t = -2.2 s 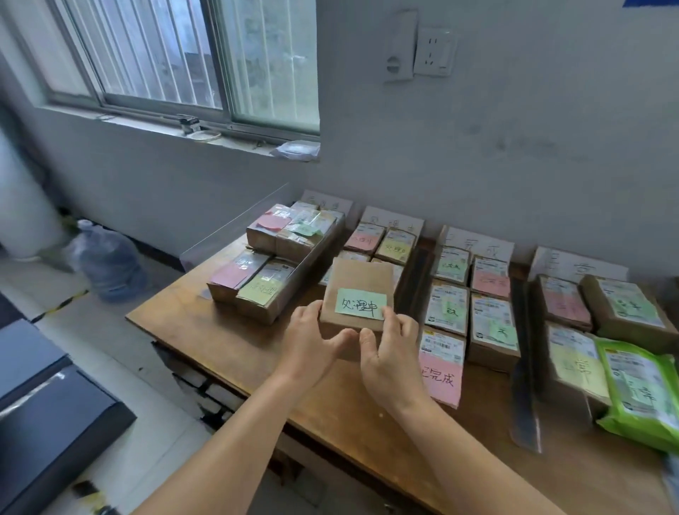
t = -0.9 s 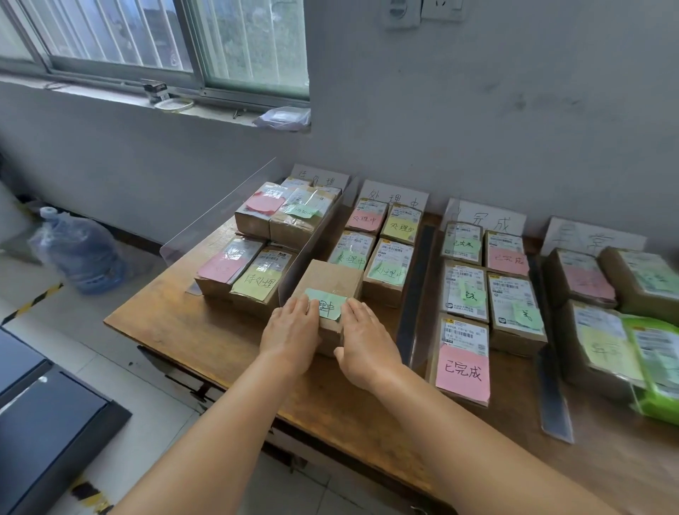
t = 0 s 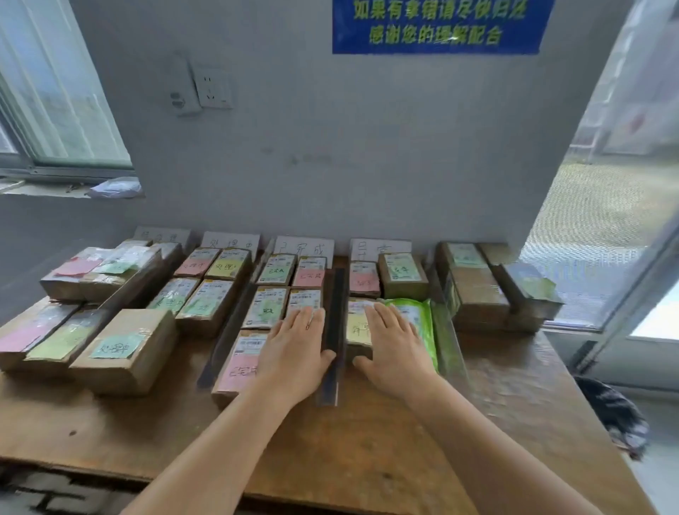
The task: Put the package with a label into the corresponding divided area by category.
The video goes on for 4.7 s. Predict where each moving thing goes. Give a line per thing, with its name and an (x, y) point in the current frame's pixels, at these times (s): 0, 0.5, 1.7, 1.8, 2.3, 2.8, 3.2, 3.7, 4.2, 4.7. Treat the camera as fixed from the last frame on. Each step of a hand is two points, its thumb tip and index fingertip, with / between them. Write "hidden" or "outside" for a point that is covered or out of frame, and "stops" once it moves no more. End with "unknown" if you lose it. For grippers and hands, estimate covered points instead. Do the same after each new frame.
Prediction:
small box with yellow 异常 note: (528, 290) (528, 290) (535, 279) (534, 280) (542, 262) (496, 273) (487, 273) (485, 275) (490, 278) (494, 263)
small box with green 异常 note: (525, 319) (525, 319) hidden hidden hidden (525, 298) (518, 297) (517, 298) (531, 301) (546, 258)
left hand: (336, 342)/(320, 297) (468, 337)/(448, 293) (539, 290)/(516, 283) (536, 290)/(513, 288) (540, 272)/(528, 267) (491, 278)/(477, 269) (482, 278)/(468, 270) (480, 279)/(467, 272) (487, 283)/(473, 273) (492, 275)/(475, 261)
right hand: (351, 349)/(369, 294) (492, 347)/(513, 303) (547, 297)/(567, 296) (545, 297)/(559, 298) (549, 283)/(552, 277) (531, 314)/(544, 295) (510, 308)/(533, 297) (512, 309)/(530, 296) (533, 315)/(553, 300) (543, 285)/(564, 259)

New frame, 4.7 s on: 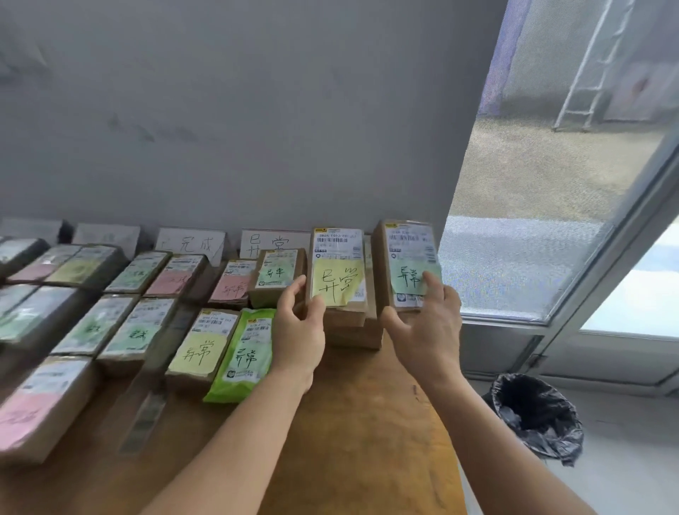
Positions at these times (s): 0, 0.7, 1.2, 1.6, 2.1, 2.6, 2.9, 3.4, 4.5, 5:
small box with yellow 异常 note: (338, 274) (166, 387) (153, 487) (173, 469) (180, 438) (175, 433) (171, 428) stops
small box with green 异常 note: (408, 267) (255, 363) (231, 470) (242, 466) (247, 438) (237, 436) (231, 432) stops
box with yellow 已完成 note: (358, 329) (358, 329) (358, 329) (358, 329) (358, 329) (358, 329) (358, 329) (358, 329) (372, 291) (358, 303)
left hand: (318, 294)/(306, 274) (90, 436)/(82, 401) outside/(85, 501) outside/(128, 469) (135, 496)/(160, 457) (156, 482)/(168, 428) (195, 433)/(190, 366) (334, 345)/(321, 300) (363, 310)/(363, 281) (360, 311)/(334, 292)
right hand: (385, 307)/(422, 270) (165, 456)/(230, 393) outside/(204, 498) outside/(206, 485) (199, 500)/(196, 469) (184, 490)/(205, 423) (211, 442)/(251, 373) (348, 349)/(379, 306) (386, 306)/(392, 320) (379, 316)/(377, 317)

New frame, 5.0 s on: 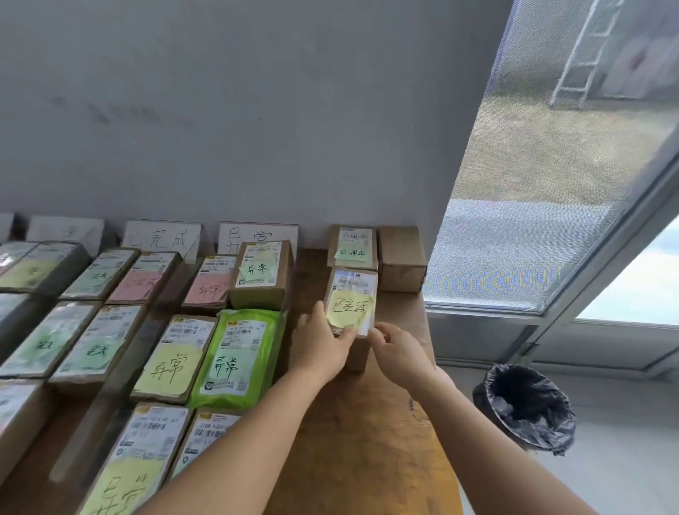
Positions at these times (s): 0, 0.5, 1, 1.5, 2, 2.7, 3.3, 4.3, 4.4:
box with yellow 已完成 note: (350, 311) (348, 306) (348, 306) (347, 306) (354, 291) (141, 259) outside (24, 443) (18, 447)
box with yellow 已完成 note: (402, 258) (402, 258) (401, 251) (424, 281) (414, 292) (248, 257) (26, 356) (40, 350) (35, 345)
left hand: (353, 322)/(323, 299) (375, 329)/(340, 295) (376, 330)/(341, 298) (374, 332)/(339, 298) (380, 325)/(337, 285) (160, 329)/(84, 258) outside outside outside
right hand: (373, 326)/(372, 325) (389, 274)/(408, 257) (385, 262)/(413, 256) (438, 280)/(450, 285) (440, 306)/(440, 298) (254, 309)/(272, 274) outside/(50, 382) outside/(48, 383) outside/(47, 372)

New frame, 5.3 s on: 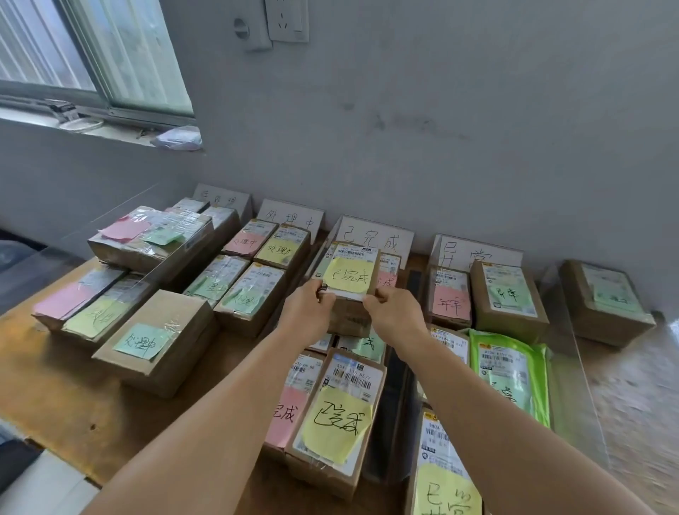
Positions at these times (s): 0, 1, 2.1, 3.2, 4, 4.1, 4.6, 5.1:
box with shipping label and green 处理中 note: (606, 303) (606, 303) (606, 303) (611, 296) (648, 256) (634, 262) (404, 383) (154, 379)
left hand: (330, 288)/(319, 273) (365, 347)/(350, 296) outside/(649, 325) (614, 310)/(585, 285) (665, 291)/(634, 265) (650, 303)/(621, 277) (380, 491)/(335, 459) (77, 438)/(46, 402)
right hand: (368, 293)/(363, 290) (384, 349)/(408, 303) outside (639, 317)/(642, 309) outside outside (466, 507)/(491, 398) (142, 447)/(200, 377)

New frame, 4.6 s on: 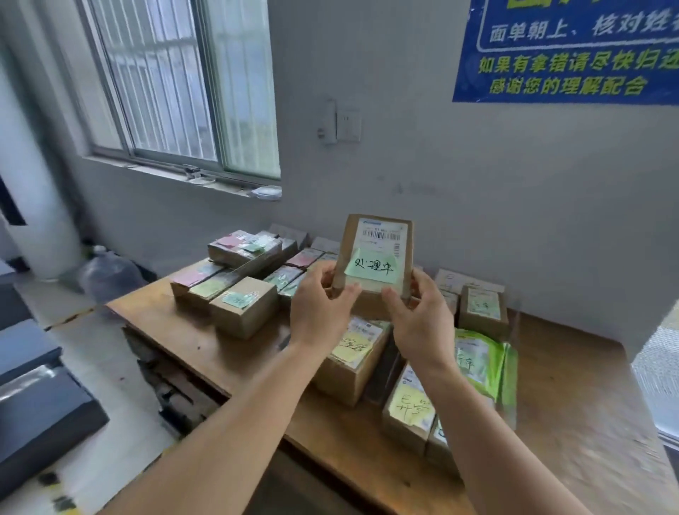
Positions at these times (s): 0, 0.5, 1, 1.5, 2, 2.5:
box with shipping label and green 处理中 note: (375, 263) (272, 272) (263, 290) (261, 318) (265, 317) (271, 313)
left hand: (359, 278)/(346, 263) (251, 277)/(240, 265) (245, 287)/(242, 282) (245, 314)/(236, 316) (236, 321)/(245, 302) (231, 316)/(244, 306)
right hand: (385, 284)/(403, 265) (273, 284)/(294, 270) (258, 292)/(273, 286) (262, 334)/(274, 319) (258, 331)/(263, 315) (263, 329)/(268, 310)

